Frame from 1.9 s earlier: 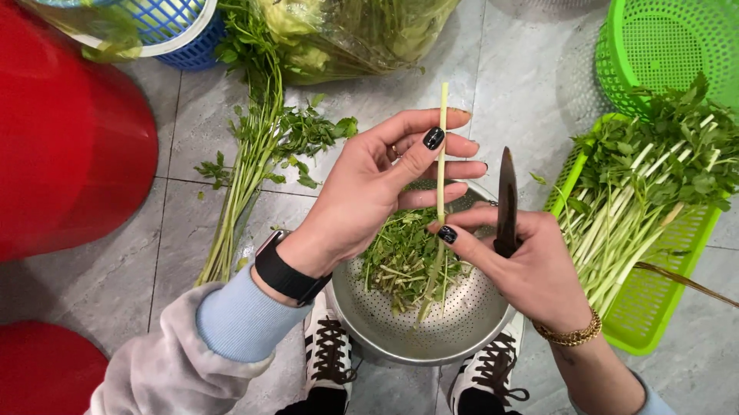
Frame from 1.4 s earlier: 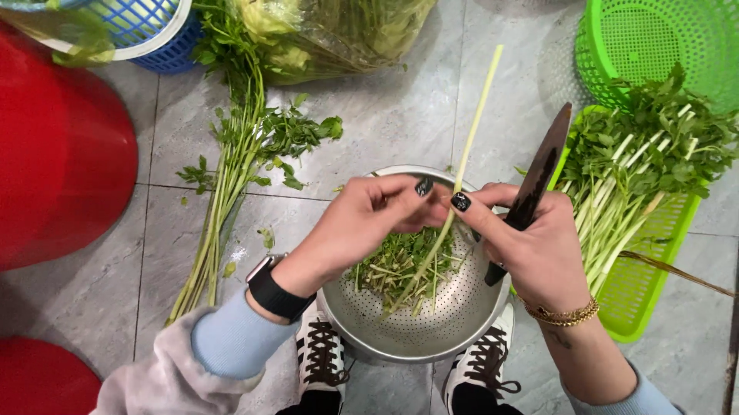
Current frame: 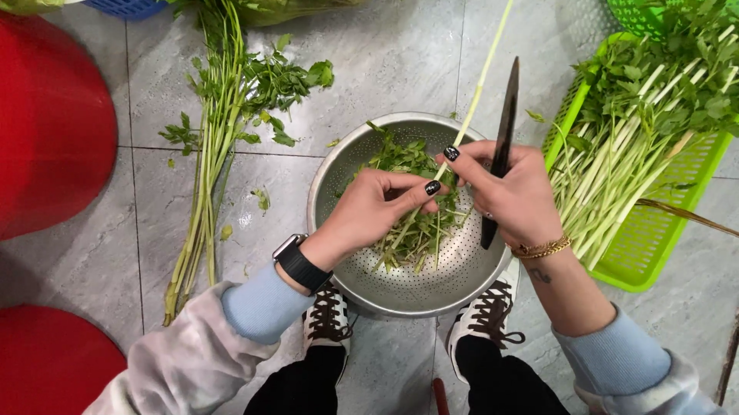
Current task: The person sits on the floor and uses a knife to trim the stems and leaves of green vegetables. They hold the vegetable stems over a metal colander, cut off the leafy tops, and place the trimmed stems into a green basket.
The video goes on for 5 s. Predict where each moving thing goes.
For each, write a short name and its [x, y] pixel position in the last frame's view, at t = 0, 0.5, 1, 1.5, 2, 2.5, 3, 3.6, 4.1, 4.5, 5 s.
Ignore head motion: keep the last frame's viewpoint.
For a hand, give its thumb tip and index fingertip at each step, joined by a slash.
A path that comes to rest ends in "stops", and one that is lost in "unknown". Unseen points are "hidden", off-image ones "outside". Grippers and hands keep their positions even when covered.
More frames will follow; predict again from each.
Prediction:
black-handled knife: [501, 156] [527, 142] [514, 155] [523, 149] [521, 151] [489, 168] [489, 165] [493, 163] [486, 170] [472, 180] [448, 211]
long pale leafless stalk: [462, 133] [482, 136] [469, 156] [475, 147] [473, 149] [465, 145] [459, 150] [462, 148] [468, 135] [449, 146] [419, 160]
left hand: [435, 187]/[444, 189] [416, 228]/[429, 229] [407, 236]/[421, 234] [422, 214]/[432, 219] [420, 210]/[429, 209] [417, 206]/[429, 206] [418, 203]/[427, 205] [421, 217]/[432, 208] [418, 220]/[429, 210] [407, 189]/[417, 194] [432, 168]/[422, 158]
right hand: [451, 156]/[450, 165] [478, 134]/[478, 146] [472, 144]/[474, 161] [476, 138]/[479, 149] [473, 143]/[476, 151] [443, 170]/[446, 173] [445, 171]/[444, 173] [450, 171]/[448, 171] [442, 170]/[442, 170] [428, 187]/[430, 189] [406, 223]/[413, 223]

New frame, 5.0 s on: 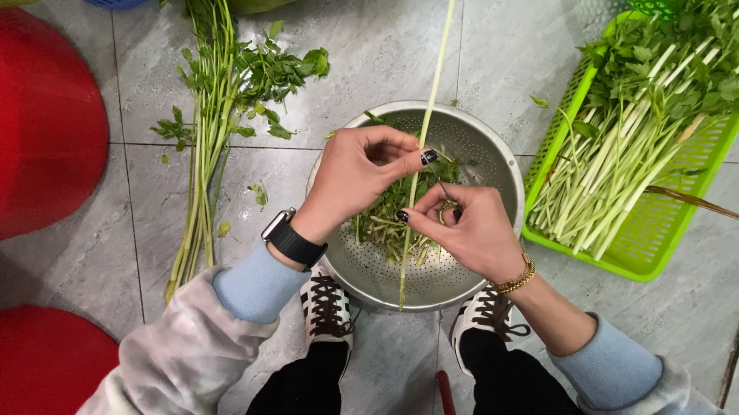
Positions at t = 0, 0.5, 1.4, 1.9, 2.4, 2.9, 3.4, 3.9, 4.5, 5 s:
black-handled knife: [450, 203] [454, 194] [464, 187] [509, 157] [510, 154] [478, 176] [485, 173] [477, 178] [487, 173] [482, 175]
long pale leafless stalk: [420, 150] [430, 154] [433, 158] [471, 139] [471, 139] [437, 160] [445, 146] [440, 146] [452, 145] [447, 143]
left hand: [434, 159]/[423, 148] [408, 142]/[410, 147] [404, 156]/[406, 157] [415, 199]/[428, 209] [425, 220]/[425, 226] [422, 211]/[418, 222] [415, 207]/[418, 208] [424, 210]/[426, 219] [394, 217]/[400, 217] [429, 207]/[429, 212]
right hand: [408, 217]/[414, 216] [414, 217]/[419, 217] [419, 211]/[424, 213] [456, 166]/[459, 170] [460, 160]/[461, 164] [434, 187]/[434, 186] [433, 180]/[438, 181] [428, 185]/[435, 186] [435, 181]/[443, 183] [434, 181]/[439, 181]

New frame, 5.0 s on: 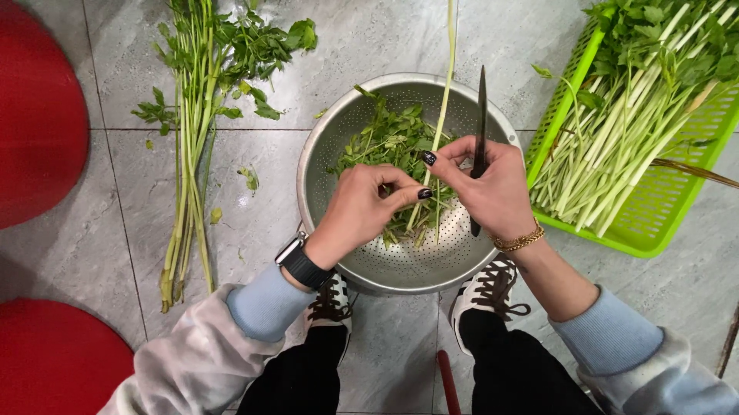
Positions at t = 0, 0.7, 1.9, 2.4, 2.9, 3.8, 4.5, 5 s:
black-handled knife: [479, 152] [485, 151] [474, 240] [414, 210] [424, 211] [525, 146] [603, 170] [661, 187]
long pale leafless stalk: [442, 119] [446, 119] [452, 123] [456, 121] [464, 113] [507, 94] [712, 84] [712, 84]
left hand: [423, 188]/[424, 193] [413, 183]/[428, 186] [393, 208]/[405, 213] [395, 205]/[405, 213] [395, 203]/[408, 204] [424, 234]/[437, 236] [402, 235]/[394, 213] [378, 214]/[422, 184]
right hand: [429, 160]/[434, 160] [438, 152]/[440, 155] [443, 174]/[426, 185] [422, 205]/[407, 207] [421, 212]/[410, 193] [483, 136]/[479, 139] [602, 181]/[602, 184] [621, 158]/[632, 176]

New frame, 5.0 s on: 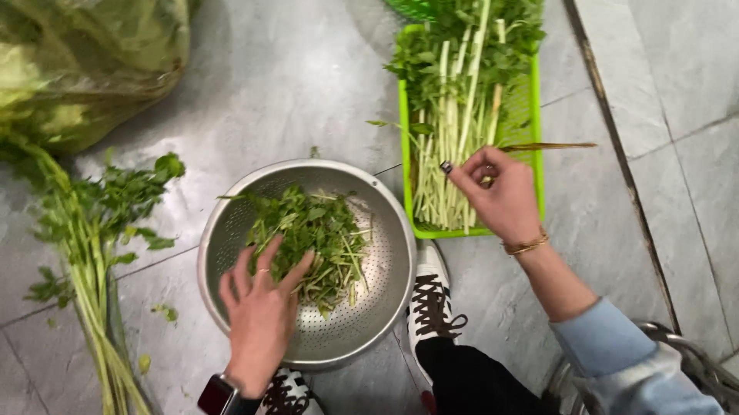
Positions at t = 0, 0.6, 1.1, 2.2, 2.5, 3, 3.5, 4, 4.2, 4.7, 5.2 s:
black-handled knife: [487, 180] [369, 225] [348, 276] [239, 318] [248, 304] [273, 298] [302, 308] [297, 309] [310, 330] [311, 342] [317, 347]
thin curved stalk with leafy tip: hidden hidden hidden [130, 351] [175, 319] [184, 298] [198, 279] [200, 246] stops
short thin leafy sprig: hidden hidden hidden [156, 314] [220, 309] [267, 283] [300, 296] [256, 293] [263, 311] [258, 315] [267, 327]
left hand: [286, 296]/[311, 253] [268, 304]/[265, 307] [108, 354]/[74, 350] [169, 414]/[172, 382] [225, 402]/[225, 373] [214, 351]/[233, 342] [221, 315]/[239, 309] [213, 332]/[216, 313] [180, 321]/[182, 300] [146, 308]/[123, 305] [157, 306]/[150, 303]
right hand: [450, 169]/[465, 179] [353, 251]/[346, 243] [335, 297]/[329, 294] [214, 344]/[209, 343] [210, 329]/[213, 328] [239, 320]/[236, 318] [259, 325]/[249, 320] [273, 321]/[269, 330] [278, 345]/[292, 350] [281, 355]/[294, 357] [288, 363]/[299, 362]

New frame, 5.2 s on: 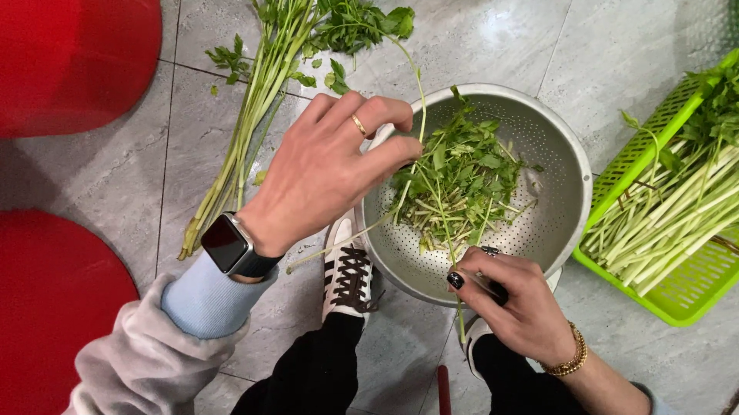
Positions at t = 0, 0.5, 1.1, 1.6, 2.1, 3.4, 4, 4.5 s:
black-handled knife: [491, 288] [537, 257] [537, 294] [522, 308] [531, 301] hidden [460, 172] [495, 157]
thin curved stalk with leafy tip: [421, 129] [421, 129] [421, 129] [421, 129] [421, 129] [421, 129] [464, 147] [482, 139]
short thin leafy sprig: [448, 236] [497, 226] [506, 228] [498, 246] [500, 244] hidden hidden hidden
left hand: [402, 151]/[412, 145] [423, 157]/[430, 147] [473, 191]/[475, 174] [466, 199]/[483, 190] [464, 188]/[472, 171] [383, 193]/[393, 178] [400, 211]/[399, 204] [392, 218]/[395, 217]
right hand: [452, 282]/[457, 286] [497, 263]/[483, 282] [509, 285]/[493, 305] [493, 298]/[485, 302] [504, 287]/[495, 297] [728, 224]/[703, 237] [427, 170]/[424, 164] [446, 151]/[441, 142]

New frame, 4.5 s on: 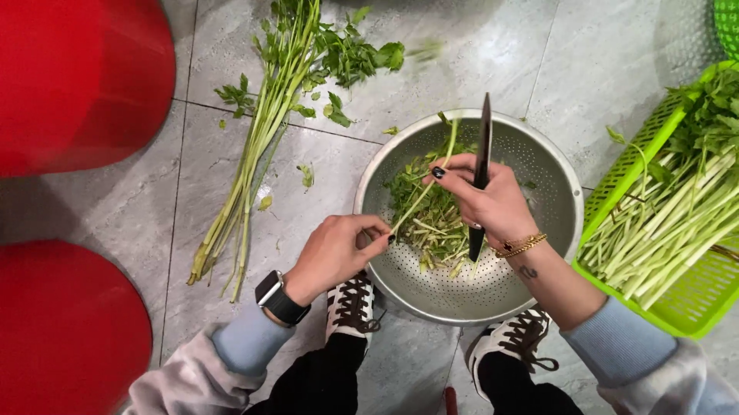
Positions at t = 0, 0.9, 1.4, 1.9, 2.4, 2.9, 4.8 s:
black-handled knife: [482, 179] [449, 224] [454, 217] [465, 233] [472, 210] [523, 164] outside
thin curved stalk with leafy tip: [442, 171] [452, 162] [462, 157] [467, 147] [471, 138] [477, 115] hidden
left hand: [387, 239]/[391, 238] [386, 228]/[394, 222] [403, 203]/[414, 192] [416, 201]/[420, 195] [407, 194]/[414, 186] [408, 191]/[410, 185] [505, 72]/[525, 61]
right hand: [436, 175]/[431, 166] [442, 205]/[418, 190] [446, 195]/[425, 185] [441, 197]/[427, 184] [454, 196]/[440, 174] [491, 136]/[486, 139] [736, 231]/outside

